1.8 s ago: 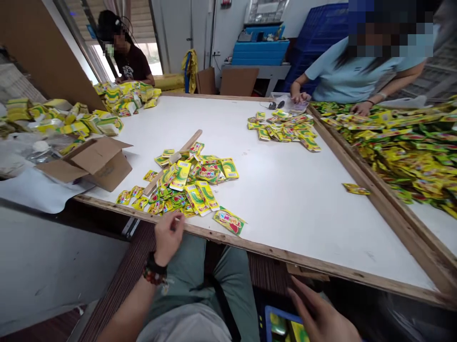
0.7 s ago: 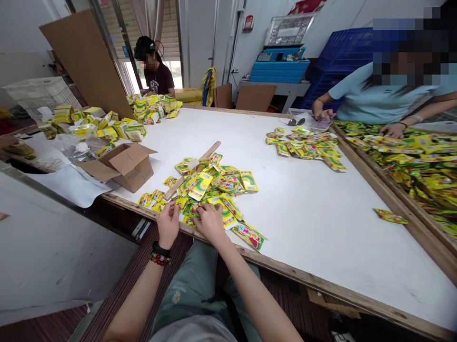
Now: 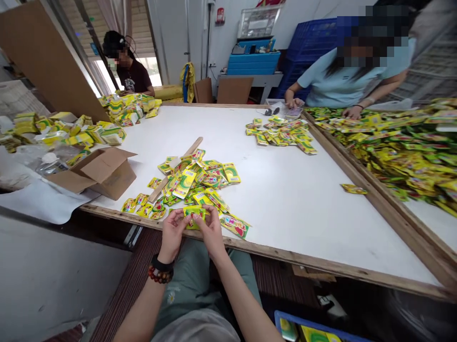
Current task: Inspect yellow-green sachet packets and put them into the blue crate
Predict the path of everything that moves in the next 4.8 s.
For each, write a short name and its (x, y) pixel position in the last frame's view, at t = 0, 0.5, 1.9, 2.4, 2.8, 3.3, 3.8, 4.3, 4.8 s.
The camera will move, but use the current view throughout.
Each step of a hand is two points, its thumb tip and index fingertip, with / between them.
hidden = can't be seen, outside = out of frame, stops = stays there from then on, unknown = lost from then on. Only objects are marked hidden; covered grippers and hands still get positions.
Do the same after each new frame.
yellow-green printed packet box: (235, 225) (242, 227) (249, 239) (247, 239) (247, 243) (316, 338) hidden hidden hidden
bunch of yellow-green sachets: (194, 216) (290, 245) hidden hidden hidden hidden hidden hidden hidden
left hand: (192, 216)/(188, 212) (236, 225)/(247, 222) (255, 242)/(251, 222) (261, 249)/(250, 222) (257, 247)/(251, 226) (202, 216)/(198, 213) (187, 213)/(189, 207) (175, 205)/(174, 200) (194, 212)/(189, 209)
right hand: (196, 214)/(199, 207) (296, 244)/(296, 238) (259, 235)/(255, 227) (250, 240)/(249, 224) (251, 236)/(247, 221) (306, 298)/(304, 290) (194, 215)/(192, 209) (197, 215)/(194, 211) (208, 210)/(204, 211)

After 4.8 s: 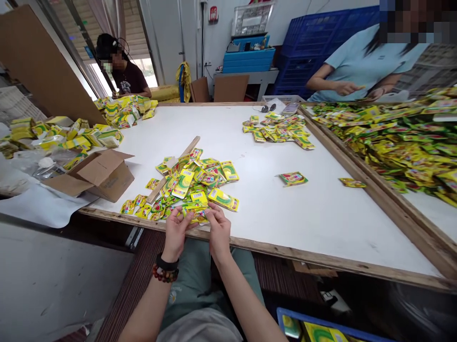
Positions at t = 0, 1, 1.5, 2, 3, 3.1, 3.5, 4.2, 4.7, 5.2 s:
yellow-green printed packet box: (224, 199) (244, 226) (246, 235) (247, 238) (317, 326) (316, 335) hidden hidden hidden hidden
bunch of yellow-green sachets: (198, 216) (280, 219) (259, 224) hidden hidden hidden hidden hidden hidden hidden
bunch of yellow-green sachets: hidden hidden hidden hidden hidden hidden (176, 214) (194, 211) (188, 220) (206, 223)
left hand: (192, 211)/(187, 208) (250, 229)/(247, 204) (252, 238)/(246, 217) (253, 242)/(246, 225) (217, 228)/(215, 219) (189, 213)/(190, 214) (173, 216)/(170, 213) (176, 218)/(175, 211) (182, 211)/(189, 207) (203, 222)/(205, 208)
right hand: (206, 208)/(202, 209) (287, 223)/(286, 218) (254, 221)/(250, 210) (252, 229)/(264, 209) (293, 274)/(288, 263) unknown

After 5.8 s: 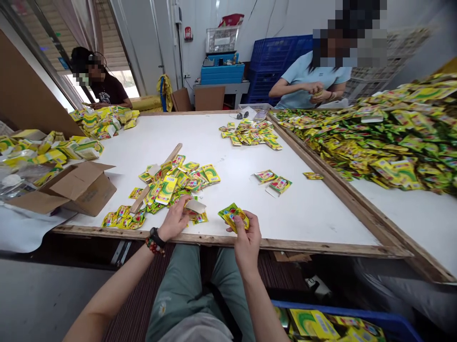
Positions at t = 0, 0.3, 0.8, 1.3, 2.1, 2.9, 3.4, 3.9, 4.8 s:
yellow-green printed packet box: (194, 206) (200, 225) (201, 225) (203, 227) (202, 231) (205, 229) (211, 241) (276, 305) hidden
bunch of yellow-green sachets: (233, 218) (215, 215) hidden hidden hidden hidden hidden hidden hidden
left hand: (187, 212)/(194, 199) (207, 227)/(203, 208) (206, 223)/(202, 208) (210, 231)/(201, 211) (210, 232)/(199, 217) (213, 236)/(201, 213) (219, 246)/(216, 224) (157, 220)/(154, 217) (159, 216)/(161, 206)
right hand: (236, 214)/(238, 212) (216, 213)/(213, 212) (206, 213)/(203, 208) (206, 219)/(199, 211) (202, 222)/(203, 206) (202, 221)/(199, 212) (213, 235)/(210, 222) unknown

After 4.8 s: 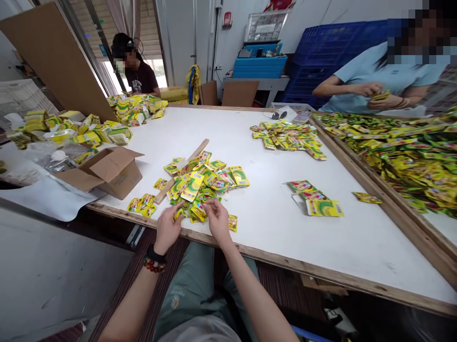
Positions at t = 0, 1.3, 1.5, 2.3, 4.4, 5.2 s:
yellow-green printed packet box: hidden (199, 217) (206, 228) (222, 224) hidden hidden
bunch of yellow-green sachets: (194, 212) (233, 223) (235, 227) hidden hidden hidden
left hand: (184, 212)/(185, 202) (201, 221)/(192, 204) (214, 237)/(210, 212) (224, 228)/(219, 212) unknown
right hand: (203, 204)/(202, 206) (234, 219)/(232, 214) (235, 226)/(233, 219) (227, 227)/(217, 222) (195, 221)/(194, 216) (211, 227)/(207, 227)

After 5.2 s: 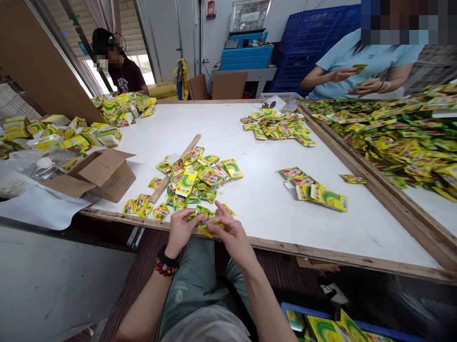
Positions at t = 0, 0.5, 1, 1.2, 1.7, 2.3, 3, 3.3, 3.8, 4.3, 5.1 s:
yellow-green printed packet box: (186, 181) (187, 183) (223, 214) (225, 216) (222, 222) (224, 231) (224, 228) (223, 225) (227, 228) (311, 325) hidden
bunch of yellow-green sachets: (205, 221) (229, 219) (229, 218) (246, 220) (240, 225) hidden hidden hidden hidden hidden hidden
bunch of yellow-green sachets: hidden hidden hidden hidden hidden hidden hidden hidden (224, 213) (224, 213) (213, 217)
left hand: (206, 215)/(204, 215) (182, 195)/(183, 182) (220, 205)/(232, 202) (231, 223)/(234, 197) (223, 227)/(228, 207) (232, 236)/(230, 215) (231, 230)/(222, 210) (235, 235)/(227, 216) (233, 230)/(227, 214) (177, 204)/(173, 204) (202, 206)/(205, 206)
right hand: (208, 221)/(204, 221) (226, 214)/(226, 212) (230, 218)/(222, 212) (241, 215)/(241, 210) (244, 219)/(233, 211) (232, 220)/(227, 202) (232, 222)/(240, 200) (224, 229)/(221, 215) (219, 227)/(215, 211) unknown

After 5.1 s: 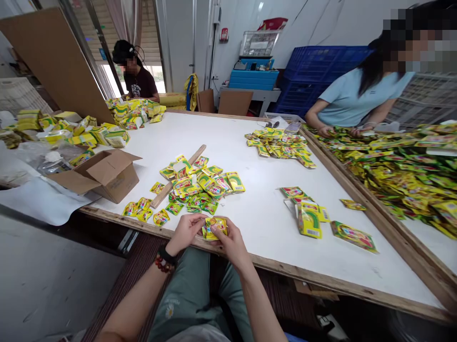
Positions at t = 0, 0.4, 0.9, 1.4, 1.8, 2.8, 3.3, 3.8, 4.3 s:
yellow-green printed packet box: hidden (183, 178) (193, 184) (211, 229) (218, 234) (220, 241) (219, 238) (221, 238) outside
bunch of yellow-green sachets: (215, 228) (225, 235) (236, 231) (243, 234) (243, 239) hidden hidden hidden hidden
left hand: (204, 215)/(207, 216) (192, 191)/(191, 189) (194, 191)/(195, 186) (222, 240)/(207, 208) (220, 238)/(218, 224) (225, 243)/(219, 221) (227, 246)/(220, 225) (226, 243)/(221, 227) (161, 215)/(160, 212)
right hand: (211, 224)/(213, 219) (224, 230)/(225, 228) (235, 226)/(236, 224) (241, 229)/(242, 227) (240, 232)/(238, 230) (222, 239)/(217, 229) (218, 239)/(214, 227) (213, 240)/(213, 222) (298, 311)/(294, 304)

